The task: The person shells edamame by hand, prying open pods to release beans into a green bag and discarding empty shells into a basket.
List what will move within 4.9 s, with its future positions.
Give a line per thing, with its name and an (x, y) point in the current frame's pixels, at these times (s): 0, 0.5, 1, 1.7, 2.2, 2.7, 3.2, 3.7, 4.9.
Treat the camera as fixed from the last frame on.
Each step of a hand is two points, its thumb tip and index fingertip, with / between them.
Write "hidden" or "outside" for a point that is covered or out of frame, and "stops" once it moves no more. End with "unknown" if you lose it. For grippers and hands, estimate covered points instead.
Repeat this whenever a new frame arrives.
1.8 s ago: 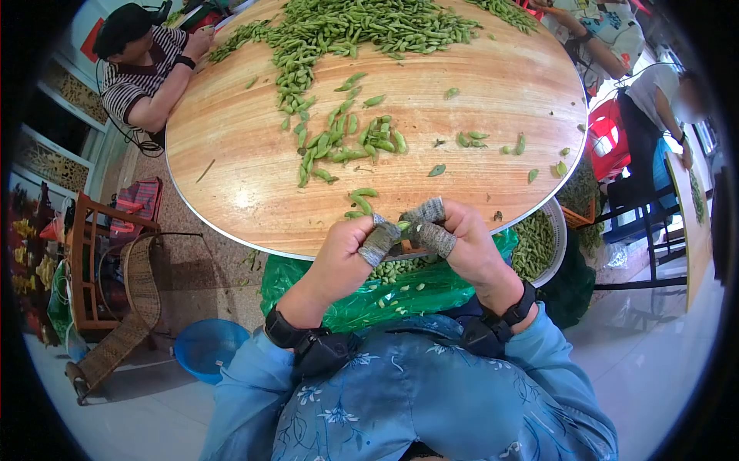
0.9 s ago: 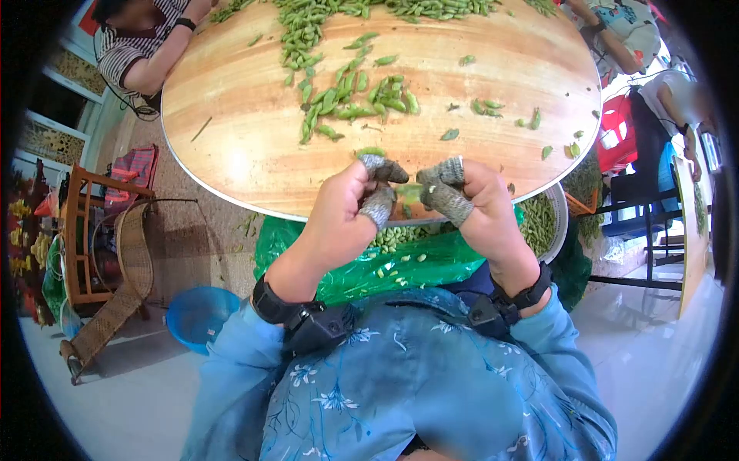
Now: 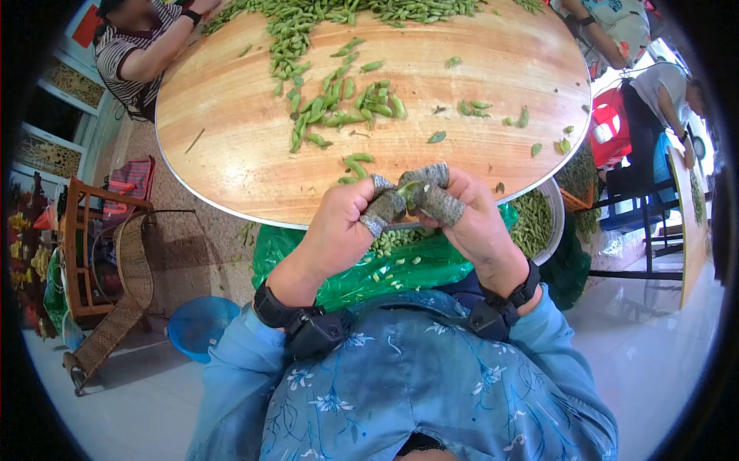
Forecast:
green edamame pod: (408, 191) (400, 198) (400, 195) (389, 199) (388, 196) (406, 191) (401, 207) (398, 205) (416, 224)
left hand: (395, 206)/(397, 209) (384, 201)/(396, 209) (392, 208)/(390, 195) (387, 200)/(383, 189) (378, 190)/(376, 177) (378, 199)/(375, 176) (394, 218)/(386, 187) (395, 220)/(386, 183) (401, 227)/(402, 196)
right hand: (423, 194)/(410, 186) (417, 193)/(406, 188) (413, 194)/(405, 188) (402, 198)/(399, 190) (397, 199)/(396, 184) (413, 196)/(403, 177) (405, 208)/(402, 193) (409, 203)/(399, 196) (427, 215)/(420, 211)

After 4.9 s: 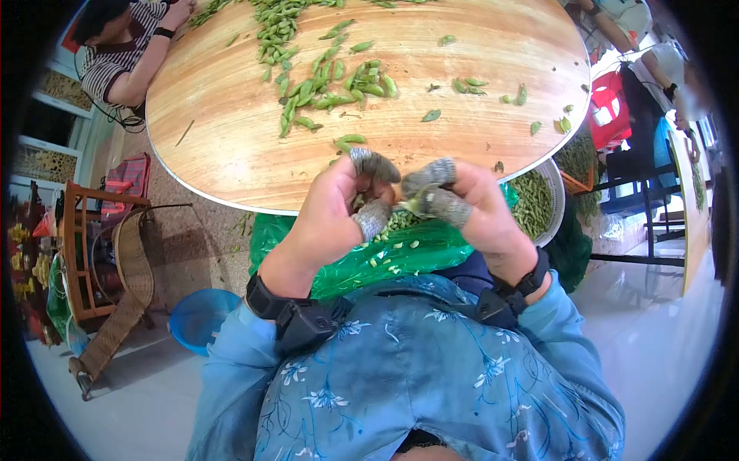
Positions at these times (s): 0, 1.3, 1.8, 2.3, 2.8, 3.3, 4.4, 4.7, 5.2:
green edamame pod: hidden hidden hidden hidden hidden hidden (370, 148) (374, 154) (382, 161)
left hand: (395, 209)/(394, 176) (375, 182)/(369, 166) (370, 164)/(355, 154) (342, 135)/(343, 125) (379, 183)/(367, 156) (355, 174)/(361, 165) (369, 181)/(358, 170) (363, 183)/(356, 169) (363, 195)/(364, 177)
right hand: (422, 195)/(414, 191) (491, 199)/(489, 183) (475, 180)/(467, 167) (435, 166)/(427, 144) (400, 160)/(386, 154) (391, 163)/(381, 157) (415, 168)/(404, 166) (395, 169)/(382, 161) (395, 175)/(385, 173)

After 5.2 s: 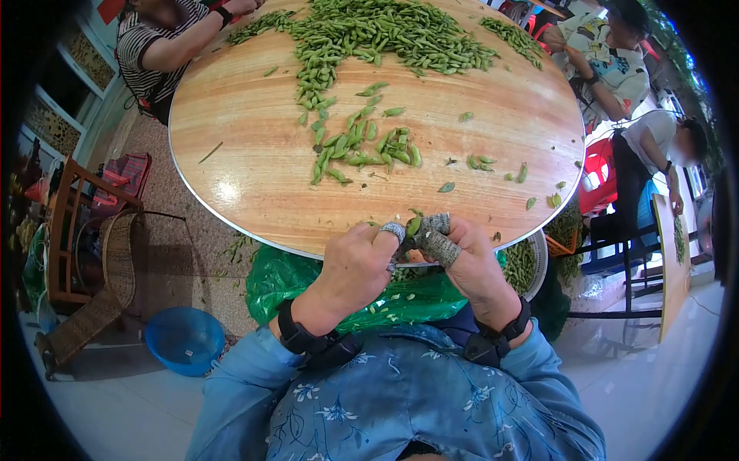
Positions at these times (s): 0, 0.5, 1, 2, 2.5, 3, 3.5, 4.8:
green edamame pod: hidden hidden hidden (408, 223) (420, 243) (412, 242) (411, 240) hidden
left hand: (390, 251)/(395, 237) (394, 254)/(394, 244) (392, 239)/(393, 233) (399, 243)/(399, 242) (414, 259)/(412, 260) (414, 263)/(414, 262) (409, 256)/(404, 250) (396, 257)/(400, 241)
right hand: (424, 240)/(415, 237) (417, 240)/(410, 235) (416, 253)/(413, 241) (454, 224)/(453, 214) (440, 245)/(426, 241) (425, 239)/(414, 240) (424, 239)/(415, 236) (416, 255)/(414, 243)

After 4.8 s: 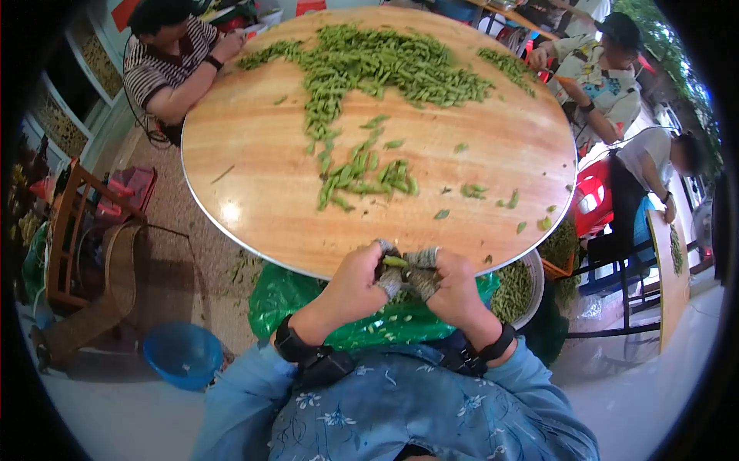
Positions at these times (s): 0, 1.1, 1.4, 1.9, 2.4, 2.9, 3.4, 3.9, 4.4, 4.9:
green edamame pod: (395, 262) (420, 241) (411, 248) (407, 252) (425, 235) hidden hidden hidden hidden hidden
green edamame pod: hidden hidden hidden hidden (418, 260) (415, 250) (415, 254) (412, 254) (401, 278) hidden
left hand: (393, 277)/(397, 262) (403, 267)/(406, 255) (410, 267)/(412, 250) (404, 265)/(408, 249) (408, 274)/(416, 266) (404, 271)/(403, 258) (399, 273)/(400, 262) (400, 265)/(401, 259) (398, 273)/(400, 265) (405, 310)/(413, 295)
right hand: (411, 274)/(409, 264) (428, 258)/(425, 258) (422, 262)/(418, 258) (418, 267)/(416, 262) (441, 250)/(428, 248) (432, 258)/(423, 251) (424, 262)/(420, 258) (423, 264)/(416, 252) (413, 275)/(408, 264) (504, 295)/(500, 281)

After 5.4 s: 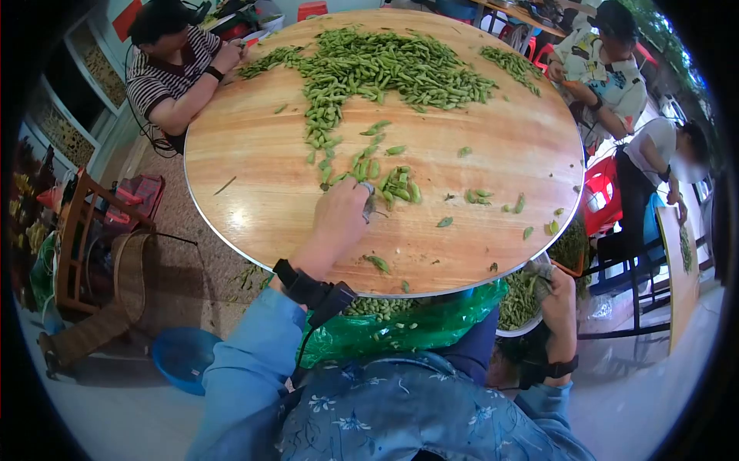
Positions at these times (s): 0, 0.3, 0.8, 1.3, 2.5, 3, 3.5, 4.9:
green edamame pod: hidden (357, 199) (328, 215) (403, 259) (419, 280) (418, 281) (421, 281) (416, 288)
left hand: (366, 205)/(366, 196) (348, 205)/(348, 201) (326, 227)/(331, 223) (396, 263)/(400, 271) (410, 293)/(410, 289) (412, 294)/(411, 289) (418, 291)/(417, 286) (411, 286)/(412, 296)
right hand: (532, 281)/(529, 272) (564, 270)/(569, 256) (358, 292)/(353, 280) (453, 272)/(440, 264) (433, 285)/(425, 280) (429, 280)/(423, 279) (434, 283)/(427, 274) (432, 293)/(422, 278)

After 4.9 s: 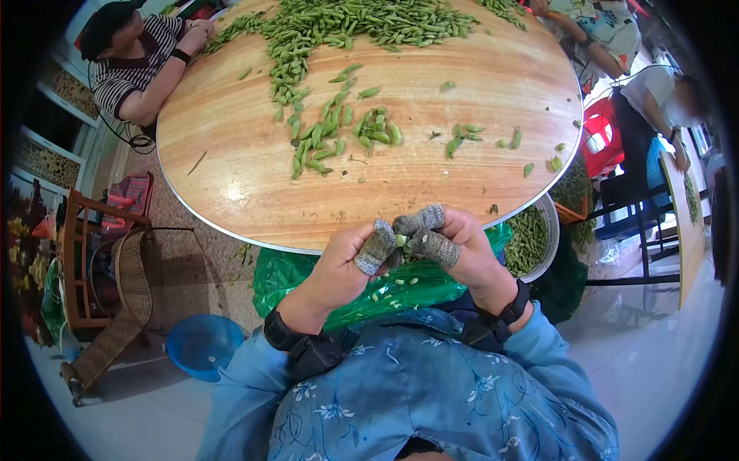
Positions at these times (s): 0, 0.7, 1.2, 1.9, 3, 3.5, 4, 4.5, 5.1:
green edamame pod: (401, 241) (396, 232) (407, 231) (414, 225) hidden hidden hidden hidden hidden
green edamame pod: hidden hidden hidden hidden (400, 226) (405, 212) (406, 212) (410, 210) (389, 222)
left hand: (394, 239)/(399, 250) (393, 242)/(392, 223) (389, 231)/(393, 220) (370, 236)/(375, 214) (399, 241)/(407, 235) (387, 241)/(386, 230) (384, 246)/(385, 238) (394, 246)/(395, 238) (376, 225)/(386, 221)
right hand: (420, 245)/(407, 229) (408, 235)/(400, 227) (442, 220)/(418, 219) (444, 216)/(427, 206) (415, 225)/(407, 203) (416, 231)/(407, 222) (415, 230)/(412, 227) (415, 226)/(411, 228) (403, 244)/(405, 234)

